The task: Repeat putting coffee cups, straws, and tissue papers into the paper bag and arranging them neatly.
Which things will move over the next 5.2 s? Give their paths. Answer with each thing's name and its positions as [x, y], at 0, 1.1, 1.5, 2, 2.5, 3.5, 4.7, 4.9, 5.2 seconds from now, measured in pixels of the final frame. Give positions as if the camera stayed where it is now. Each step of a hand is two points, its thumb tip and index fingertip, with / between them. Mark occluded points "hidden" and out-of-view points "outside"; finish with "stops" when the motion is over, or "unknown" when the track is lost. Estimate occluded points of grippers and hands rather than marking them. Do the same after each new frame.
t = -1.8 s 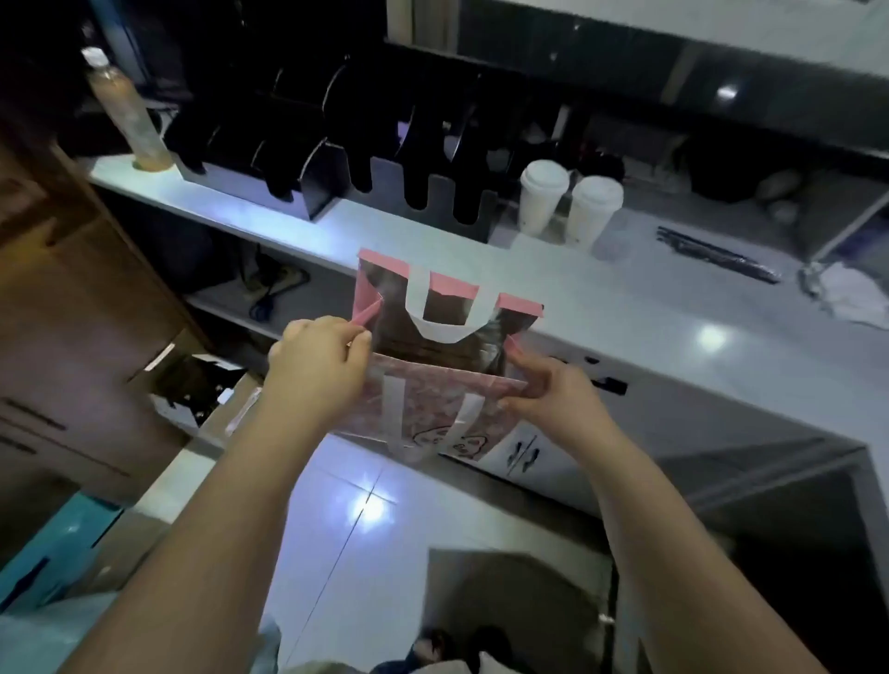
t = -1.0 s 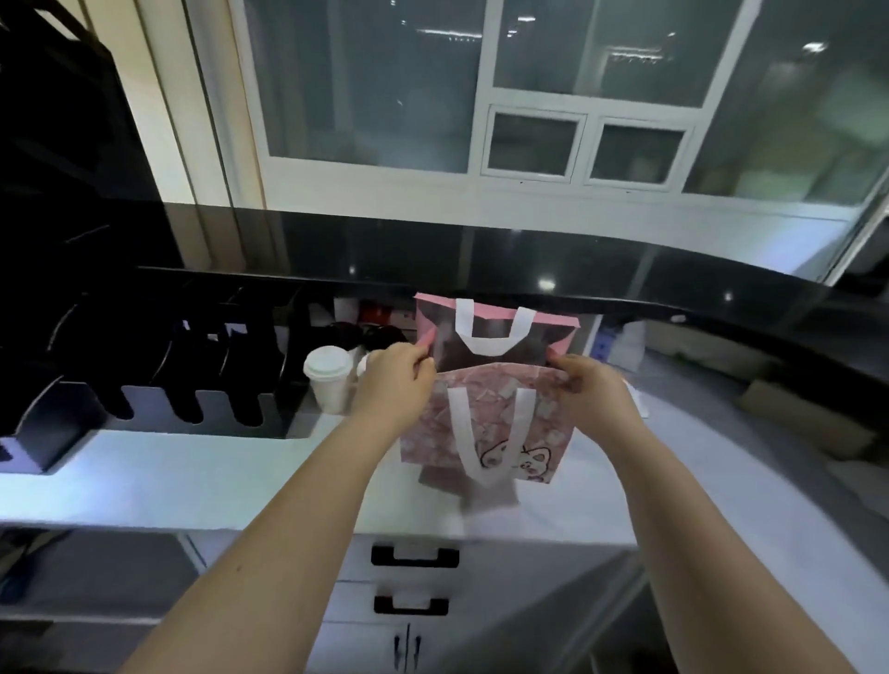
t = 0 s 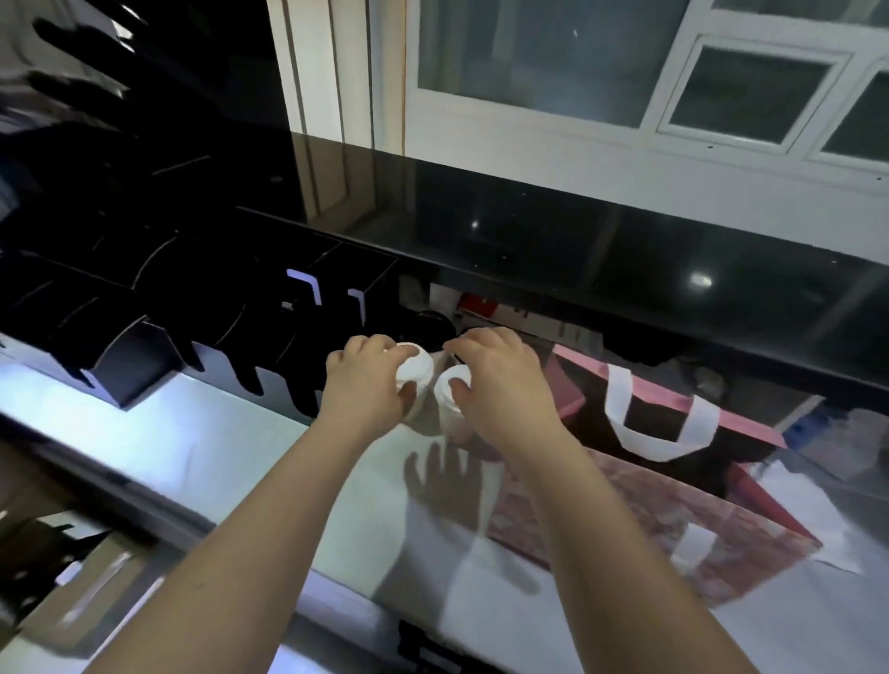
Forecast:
pink patterned bag with white handles: [653, 486] [653, 486] [621, 509] [613, 507] [601, 492] [596, 476] stops
white coffee cup with white lid: [454, 400] [510, 295] [685, 381] [683, 414] [650, 501] [566, 464] [579, 449] stops
left hand: [413, 381]/[414, 345] [464, 297]/[478, 261] [592, 409]/[600, 403] [574, 480]/[629, 360] [570, 497]/[636, 358] [562, 496]/[613, 357] [612, 433]/[616, 334] [611, 382]/[609, 311] [559, 338]/[567, 295]
right hand: [457, 371]/[444, 338] [481, 296]/[502, 229] [670, 355]/[707, 282] [679, 404]/[725, 334] [630, 500]/[660, 422] [561, 478]/[574, 413] [585, 445]/[591, 410] [636, 417]/[631, 399] [559, 348]/[567, 316]

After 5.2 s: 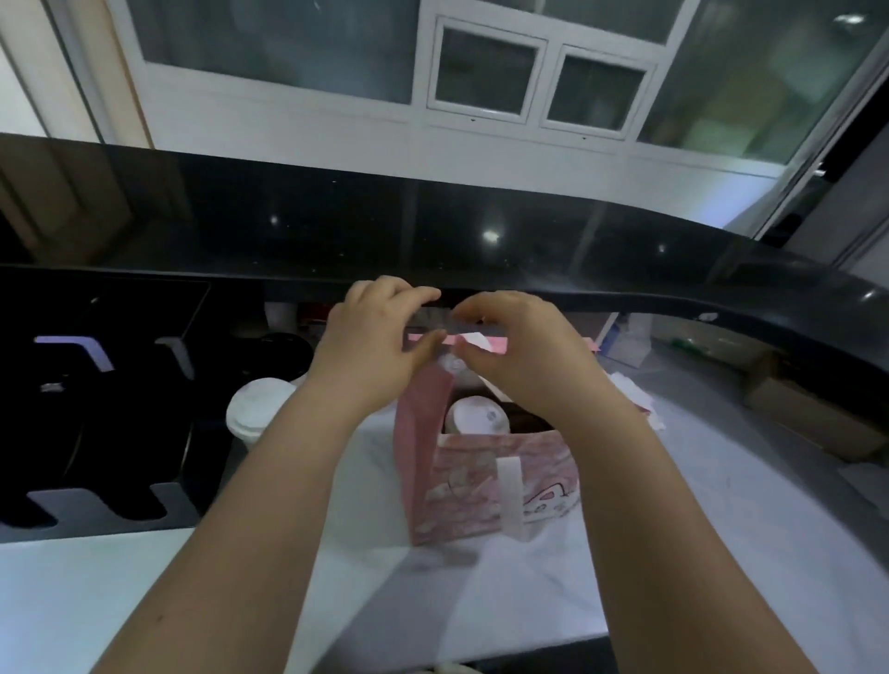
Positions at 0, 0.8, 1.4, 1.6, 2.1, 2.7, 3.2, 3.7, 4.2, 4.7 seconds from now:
pink patterned bag with white handles: [493, 452] [493, 452] [493, 452] [493, 452] [493, 452] [493, 452] [518, 441] stops
white coffee cup with white lid: [260, 414] [251, 428] [250, 423] [253, 414] [375, 293] [585, 317] [597, 323] [596, 368] [570, 415] [540, 411]
left hand: [442, 329]/[435, 283] [105, 459]/[82, 415] [138, 437]/[126, 396] [151, 429]/[137, 387] [329, 289]/[322, 237] [527, 353]/[532, 312] [551, 431]/[533, 332] [554, 445]/[534, 325] [561, 467]/[536, 336] [567, 486]/[538, 350]
right hand: [451, 341]/[447, 306] [237, 454]/[232, 381] [225, 434]/[240, 396] [229, 431]/[247, 373] [353, 315]/[362, 236] [576, 320]/[602, 250] [587, 330]/[605, 259] [585, 378]/[583, 313] [569, 426]/[549, 369] [544, 414]/[533, 369]

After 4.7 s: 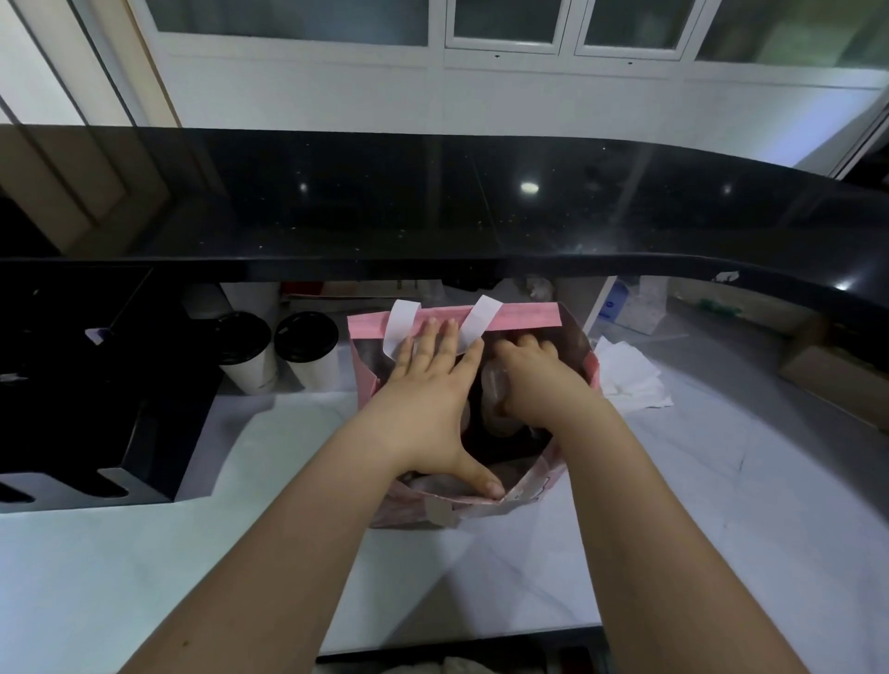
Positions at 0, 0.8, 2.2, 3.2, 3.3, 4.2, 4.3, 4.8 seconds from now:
pink patterned bag with white handles: [472, 424] [471, 427] [491, 442] stops
white coffee cup with white lid: [499, 395] [492, 402] [528, 444] stops
left hand: [499, 485]/[481, 330] [498, 482]/[468, 330] [417, 280]/[421, 245] [424, 322]/[424, 314] [435, 323]/[434, 319] [437, 366]/[442, 344] stops
right hand: [500, 398]/[494, 348] [483, 429]/[478, 366] [511, 288]/[491, 271] [522, 325]/[521, 312] [511, 331]/[511, 317] [501, 362]/[491, 355] [495, 361]/[488, 353] [482, 370]/[485, 366]

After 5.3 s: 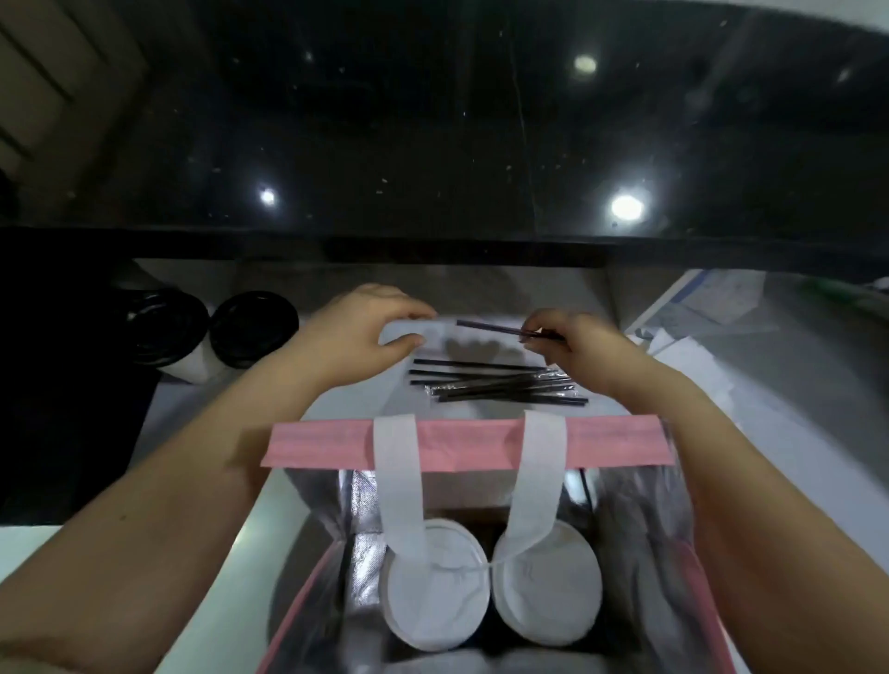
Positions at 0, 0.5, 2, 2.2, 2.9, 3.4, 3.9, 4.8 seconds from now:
pink patterned bag with white handles: [486, 556] [486, 556] [486, 556] [486, 556] [486, 556] [486, 556] [477, 536] [456, 501]
bunch of wrapped black straws: [508, 331] [541, 294] [466, 346] [458, 348] [517, 236] [502, 362] [475, 456] [467, 490]
left hand: [417, 338]/[430, 312] [394, 313]/[419, 274] [424, 366]/[433, 341] [414, 362]/[422, 339] [367, 295]/[385, 255] [420, 543]/[421, 503] [400, 602]/[412, 387] [530, 516]/[531, 382]
right hand: [525, 339]/[521, 338] [576, 329]/[566, 323] [483, 363]/[487, 360] [485, 355]/[488, 352] [538, 308]/[547, 303] [442, 491]/[418, 534] [466, 558]/[435, 563] [583, 542]/[565, 475]

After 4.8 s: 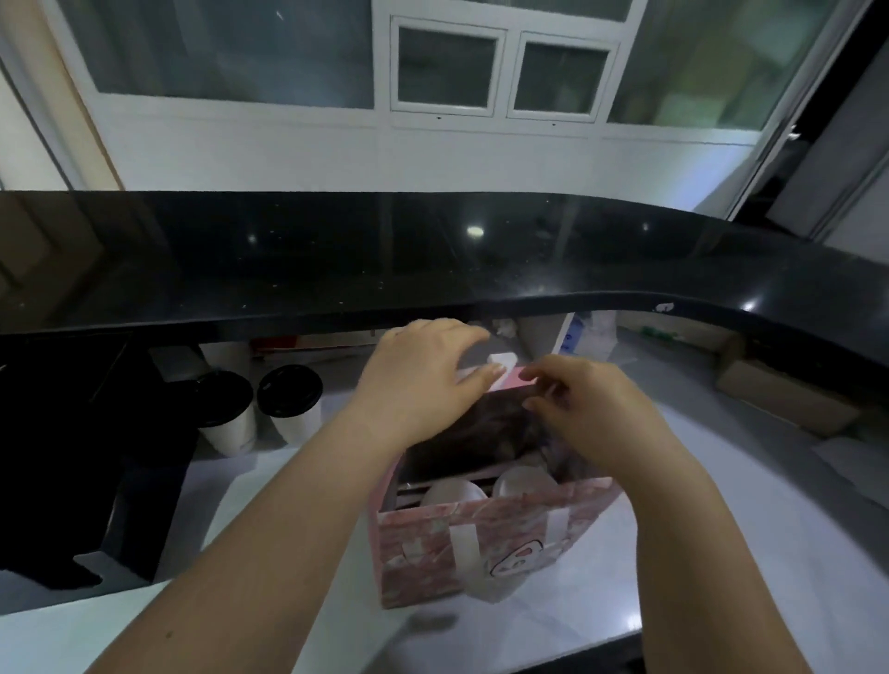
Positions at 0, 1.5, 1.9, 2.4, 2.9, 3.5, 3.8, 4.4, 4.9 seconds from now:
white tissue paper: [594, 399] [594, 399] [585, 407] [584, 406] [593, 400] [634, 340] [635, 303] [579, 365] [568, 392]
left hand: [504, 360]/[492, 322] [573, 384]/[594, 384] [556, 401]/[578, 404] [550, 400]/[566, 400] [553, 389]/[576, 384] [592, 318]/[614, 291] [584, 301]/[593, 255] [483, 347]/[491, 294] [471, 457]/[466, 406]
right hand: [531, 395]/[516, 370] [599, 376]/[586, 369] [584, 380]/[573, 370] [580, 378]/[572, 363] [583, 376]/[588, 370] [629, 311]/[644, 309] [631, 276]/[644, 270] [595, 292]/[608, 293] [608, 333]/[608, 321]

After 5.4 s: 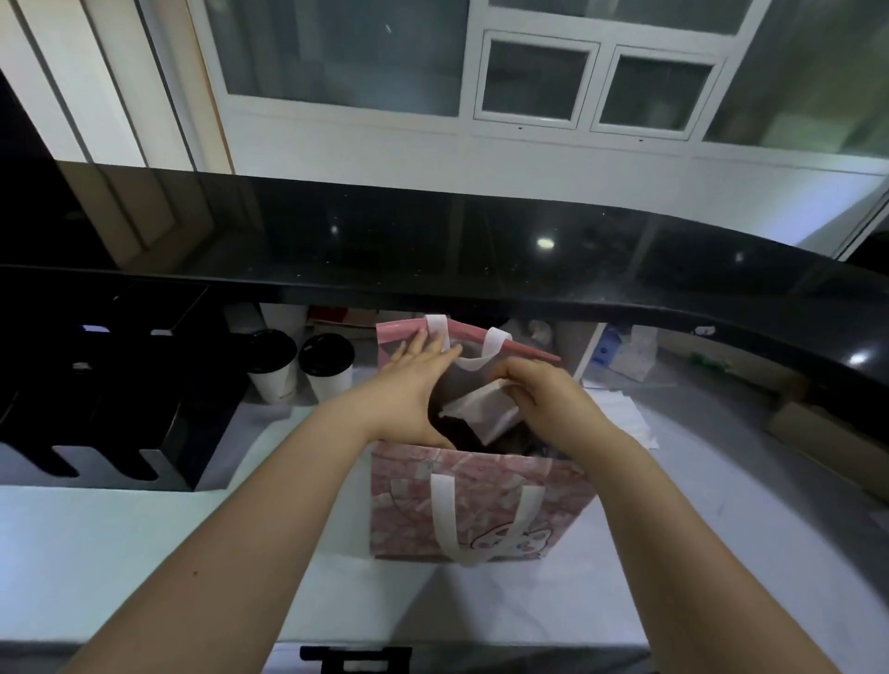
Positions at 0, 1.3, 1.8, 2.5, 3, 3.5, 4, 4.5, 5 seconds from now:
pink patterned bag with white handles: [476, 459] [462, 486] [459, 478] [455, 486] [463, 480] [460, 482] [454, 484] stops
left hand: [456, 447]/[460, 337] [387, 467]/[388, 456] [405, 461]/[394, 450] [402, 442]/[379, 396] [409, 431]/[388, 394] [404, 433]/[388, 399] [391, 437]/[385, 407] [390, 438]/[379, 435] [387, 430]/[385, 425]
right hand: [505, 385]/[483, 380] [546, 463]/[541, 454] [537, 446]/[537, 449] [518, 433]/[546, 381] [509, 432]/[493, 355] [577, 383]/[573, 380] [524, 428]/[520, 407] [527, 429]/[526, 415] [539, 429]/[532, 428]

